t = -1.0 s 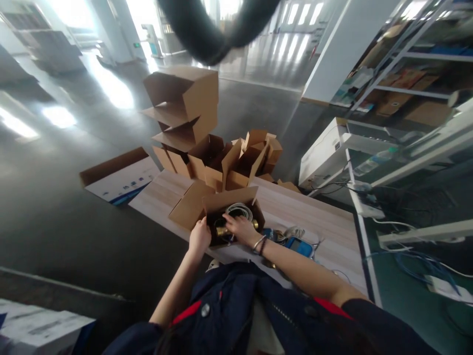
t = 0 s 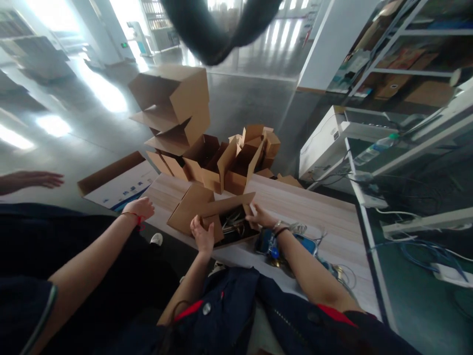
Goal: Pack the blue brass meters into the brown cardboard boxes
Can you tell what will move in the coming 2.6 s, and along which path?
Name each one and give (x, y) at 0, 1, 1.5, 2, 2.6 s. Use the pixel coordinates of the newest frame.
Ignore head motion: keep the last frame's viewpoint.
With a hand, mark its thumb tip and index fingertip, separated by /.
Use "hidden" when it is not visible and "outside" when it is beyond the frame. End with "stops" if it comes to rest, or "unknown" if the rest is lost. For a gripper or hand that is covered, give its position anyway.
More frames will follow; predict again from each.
brown cardboard box: (228, 221) (227, 227) (229, 225) (193, 223) (190, 216)
brown cardboard box: (242, 166) (242, 166) (242, 166) (243, 162) (268, 179)
left hand: (211, 223)/(201, 214) (223, 239)/(227, 221) (228, 253)/(225, 228) (212, 214)/(212, 201) (260, 203)/(262, 198)
right hand: (246, 216)/(250, 200) (246, 239)/(229, 216) (242, 232)/(244, 211) (235, 186)/(234, 171) (339, 242)/(345, 237)

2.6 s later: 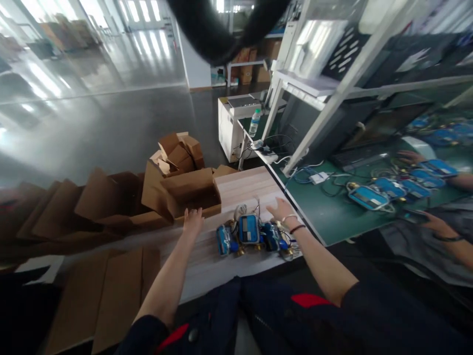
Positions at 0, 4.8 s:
brown cardboard box: (191, 195) (194, 247)
left hand: (201, 218)/(201, 211) (174, 266)/(180, 279)

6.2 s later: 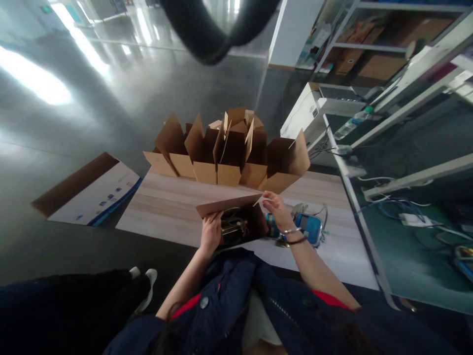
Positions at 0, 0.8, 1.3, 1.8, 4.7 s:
blue brass meter with cable: (309, 229) (309, 229) (309, 229) (309, 229) (419, 207)
brown cardboard box: (235, 222) (234, 237) (228, 233) (227, 233) hidden
left hand: (219, 222)/(224, 215) (207, 229)/(212, 226) (228, 245)/(230, 225) (232, 247)/(232, 229) (323, 212)/(316, 207)
right hand: (260, 206)/(255, 201) (255, 220)/(252, 221) (252, 248)/(233, 221) (245, 248)/(234, 225) (366, 239)/(339, 217)

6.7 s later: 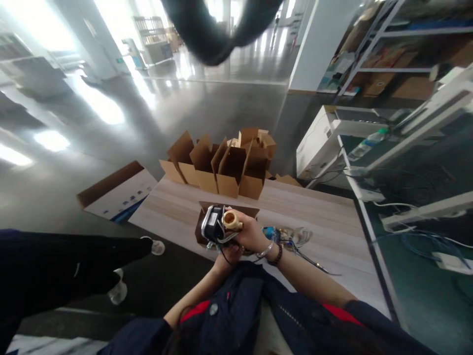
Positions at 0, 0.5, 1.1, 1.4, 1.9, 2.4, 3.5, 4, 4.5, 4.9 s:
blue brass meter with cable: (219, 225) (231, 232) (234, 228) (234, 228) (229, 231) (234, 234) hidden hidden hidden hidden
brown cardboard box: (225, 225) (229, 227) (234, 228) (229, 229) (230, 231) (231, 232) (230, 240) (208, 230) (184, 217) (184, 217)
brown cardboard box: (253, 175) (253, 175) (253, 175) (253, 175) (253, 175) (253, 175) (253, 175) (254, 172) (273, 211) (237, 227)
left hand: (242, 251)/(244, 247) (209, 252)/(217, 250) (219, 223)/(224, 218) (213, 222)/(201, 212) (209, 220)/(207, 216) (212, 224)/(211, 215) (219, 258)/(222, 233) (229, 235)/(223, 216) (225, 224)/(220, 209) (215, 230)/(213, 231)
right hand: (226, 233)/(222, 220) (228, 238)/(221, 234) (271, 215)/(264, 215) (247, 234)/(253, 223) (227, 231)/(225, 235) (252, 233)/(258, 219) (242, 265)/(234, 234) (246, 194)/(245, 182) (248, 222)/(248, 227) (275, 238)/(268, 231)

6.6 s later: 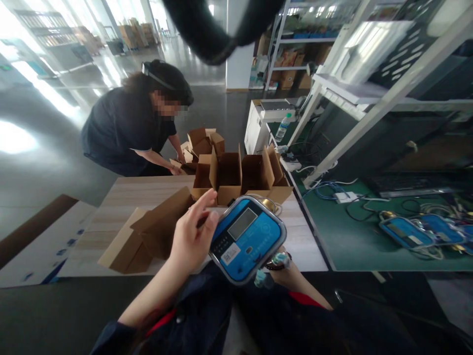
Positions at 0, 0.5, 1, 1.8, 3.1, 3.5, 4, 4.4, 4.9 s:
blue brass meter with cable: (231, 244) (236, 250) (238, 204) (235, 205) (180, 252) (196, 243) hidden hidden hidden
brown cardboard box: (164, 225) (164, 225) (164, 225) (164, 225) (192, 239) (198, 237) (200, 246) stops
left hand: (221, 218)/(222, 199) (248, 297)/(253, 242) (187, 226)/(194, 209) (173, 239)/(195, 237) (157, 250)/(159, 242) (183, 247)/(189, 234) (167, 254)/(173, 252) (196, 268)/(194, 239) (196, 267)/(196, 251)

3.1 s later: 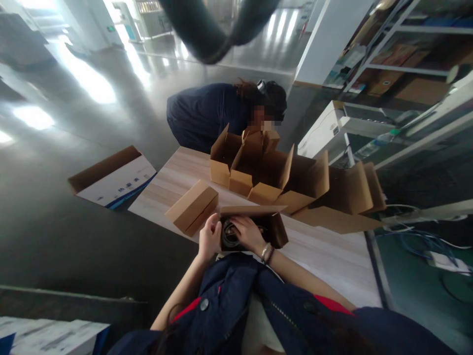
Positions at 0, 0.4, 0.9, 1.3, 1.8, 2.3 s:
blue brass meter with cable: (236, 234) (251, 233) hidden hidden hidden hidden
brown cardboard box: (251, 227) (253, 227) (249, 236) (242, 234) (244, 233) (248, 234)
left hand: (218, 223)/(217, 215) (236, 229)/(244, 220) (220, 229)/(225, 229) (241, 253)/(245, 226) (243, 252)/(245, 238) (225, 255)/(232, 244)
right hand: (233, 228)/(228, 226) (281, 218)/(277, 213) (268, 225)/(264, 220) (267, 257)/(254, 221) (263, 250)/(254, 231) (263, 250)/(254, 239)

